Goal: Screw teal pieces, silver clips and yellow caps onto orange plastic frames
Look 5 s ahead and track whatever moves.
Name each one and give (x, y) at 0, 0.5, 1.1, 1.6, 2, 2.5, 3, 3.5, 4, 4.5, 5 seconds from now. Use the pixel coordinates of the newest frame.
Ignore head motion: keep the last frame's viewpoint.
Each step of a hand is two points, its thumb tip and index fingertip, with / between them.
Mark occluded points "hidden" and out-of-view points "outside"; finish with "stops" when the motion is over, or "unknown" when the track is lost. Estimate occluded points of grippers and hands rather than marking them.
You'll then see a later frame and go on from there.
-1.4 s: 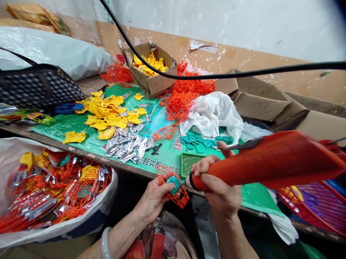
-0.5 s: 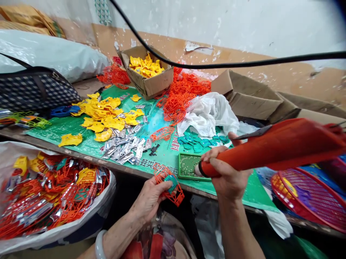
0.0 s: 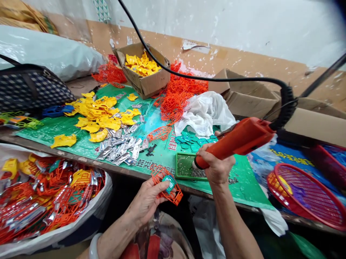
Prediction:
red electric screwdriver: (234, 142) (235, 142) (236, 142) (257, 138) (254, 140) (250, 142) (252, 144) (245, 157) (235, 158) (239, 161) (233, 161)
orange plastic frame with teal piece: (168, 186) (168, 187) (169, 187) (162, 181) (169, 193) (168, 193) (169, 191) (166, 188) stops
left hand: (170, 181)/(172, 177) (171, 181)/(172, 177) (171, 181)/(172, 177) (167, 179)/(148, 156) (175, 185)/(177, 180) (174, 186)/(175, 188) (173, 185)/(174, 179) (167, 179)/(166, 174) stops
right hand: (201, 149)/(205, 150) (200, 151)/(204, 152) (201, 151)/(204, 152) (209, 151)/(216, 142) (201, 160)/(206, 156) (197, 164)/(205, 139) (199, 164)/(211, 141) (191, 173)/(207, 144) (185, 173)/(204, 141) (184, 174)/(203, 144) (179, 176)/(194, 149)

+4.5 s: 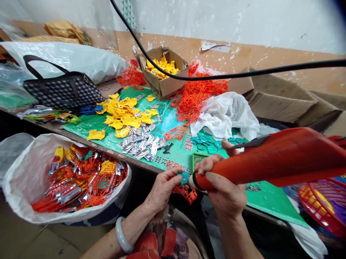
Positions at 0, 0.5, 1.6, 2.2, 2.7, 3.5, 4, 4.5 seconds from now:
red electric screwdriver: hidden hidden hidden hidden (302, 100) (261, 85) stops
orange plastic frame with teal piece: (184, 184) (183, 184) (182, 181) (188, 192) (169, 189) (155, 177) (155, 168) (159, 171)
silver clip: hidden hidden hidden hidden hidden (162, 141) (163, 155) (167, 160)
left hand: (185, 177)/(184, 172) (185, 176)/(184, 173) (189, 178)/(179, 161) (190, 187)/(188, 173) (169, 181)/(172, 168) (152, 173)/(155, 161) (152, 167)/(153, 155) (158, 170)/(159, 156)
right hand: (207, 171)/(226, 144) (202, 172)/(217, 148) (219, 134)/(228, 133) (226, 127)/(236, 123) unknown

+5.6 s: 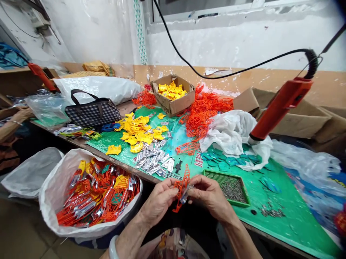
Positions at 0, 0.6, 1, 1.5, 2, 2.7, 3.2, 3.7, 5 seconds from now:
orange plastic frame with teal piece: (181, 189) (194, 184) (197, 187) (194, 189) (195, 189) (192, 190) (191, 191) (191, 189) (198, 192)
left hand: (182, 188)/(186, 186) (192, 207)/(202, 195) (194, 213)/(208, 203) (196, 212)/(205, 205) (196, 210)/(205, 203) (193, 211)/(204, 207) (192, 210)/(201, 210) (193, 212)/(201, 206) (187, 203)/(195, 204)
right hand: (187, 192)/(189, 190) (198, 204)/(197, 199) (205, 210)/(205, 205) (202, 208)/(203, 206) (201, 206)/(202, 205) (199, 209)/(202, 212) (197, 209)/(201, 215) (199, 207)/(194, 201) (207, 211)/(202, 205)

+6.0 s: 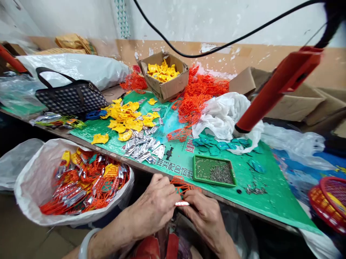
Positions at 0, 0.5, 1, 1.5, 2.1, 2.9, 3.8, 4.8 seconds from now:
red electric screwdriver: (276, 90) (276, 90) (258, 86) (242, 124) (242, 136) (245, 135) (280, 127) (271, 131)
orange plastic frame with teal piece: (183, 189) (184, 204) (177, 196) (176, 193) (179, 186) (182, 186) (181, 176) (182, 187)
silver clip: (182, 204) (184, 203) (178, 189) (177, 185) (180, 179) (182, 179) (182, 171) hidden
left hand: (175, 203)/(177, 209) (188, 207)/(189, 217) (183, 193)/(188, 192) (182, 188)/(187, 187) (187, 183)/(190, 182) (188, 184)/(189, 186) (184, 176)/(182, 160) (190, 183)/(197, 185)
right hand: (182, 204)/(181, 206) (219, 180)/(219, 169) (237, 104)/(246, 92) (212, 142)/(219, 127) (213, 146)/(216, 146) (213, 146)/(216, 147) (218, 146)/(221, 147) (205, 154)/(209, 153)

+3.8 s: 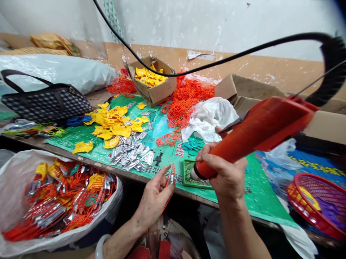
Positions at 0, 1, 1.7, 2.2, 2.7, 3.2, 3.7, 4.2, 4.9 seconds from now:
red electric screwdriver: (253, 137) (244, 142) (252, 147) (247, 148) (248, 147) (252, 144) (262, 151) (268, 160) (260, 162)
orange plastic frame with teal piece: (170, 183) (171, 195) (173, 213) (176, 214) (177, 213) (173, 203) (173, 211) (172, 209) (172, 215)
silver clip: (171, 178) hidden (170, 196) (171, 197) (171, 196) (171, 192) (176, 199) (176, 199) (174, 203)
left hand: (173, 183)/(172, 166) (179, 191)/(186, 192) (173, 189)/(172, 192) (172, 187)/(178, 189) (173, 188)/(177, 188) (175, 188)/(171, 174) (186, 200)/(185, 199) (185, 201)/(180, 199) (181, 200)/(181, 200)
right hand: (203, 153)/(206, 153) (190, 162)/(194, 161) (201, 163)/(206, 160) (198, 165)/(208, 156) (197, 165)/(206, 159) (203, 159)/(213, 147) (201, 170)/(207, 170) (196, 175)/(202, 174) (193, 177)/(200, 175)

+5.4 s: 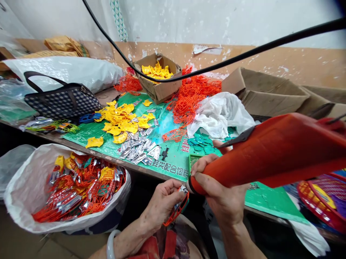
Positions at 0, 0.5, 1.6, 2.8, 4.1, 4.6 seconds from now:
red electric screwdriver: (268, 155) (262, 164) (235, 134) (226, 135) (254, 136) (259, 147)
orange plastic frame with teal piece: (178, 207) (178, 212) (179, 183) (181, 183) (183, 186) hidden
silver clip: (181, 194) (180, 197) (175, 179) (177, 178) (183, 179) hidden
left hand: (189, 192)/(186, 193) (188, 195)/(186, 194) (180, 174)/(177, 177) (184, 175)/(179, 179) (188, 173)/(185, 179) unknown
right hand: (197, 172)/(204, 170) (194, 180)/(202, 174) (204, 145)/(209, 145) (198, 144)/(204, 144) (194, 161)/(200, 159) (189, 167)/(194, 168)

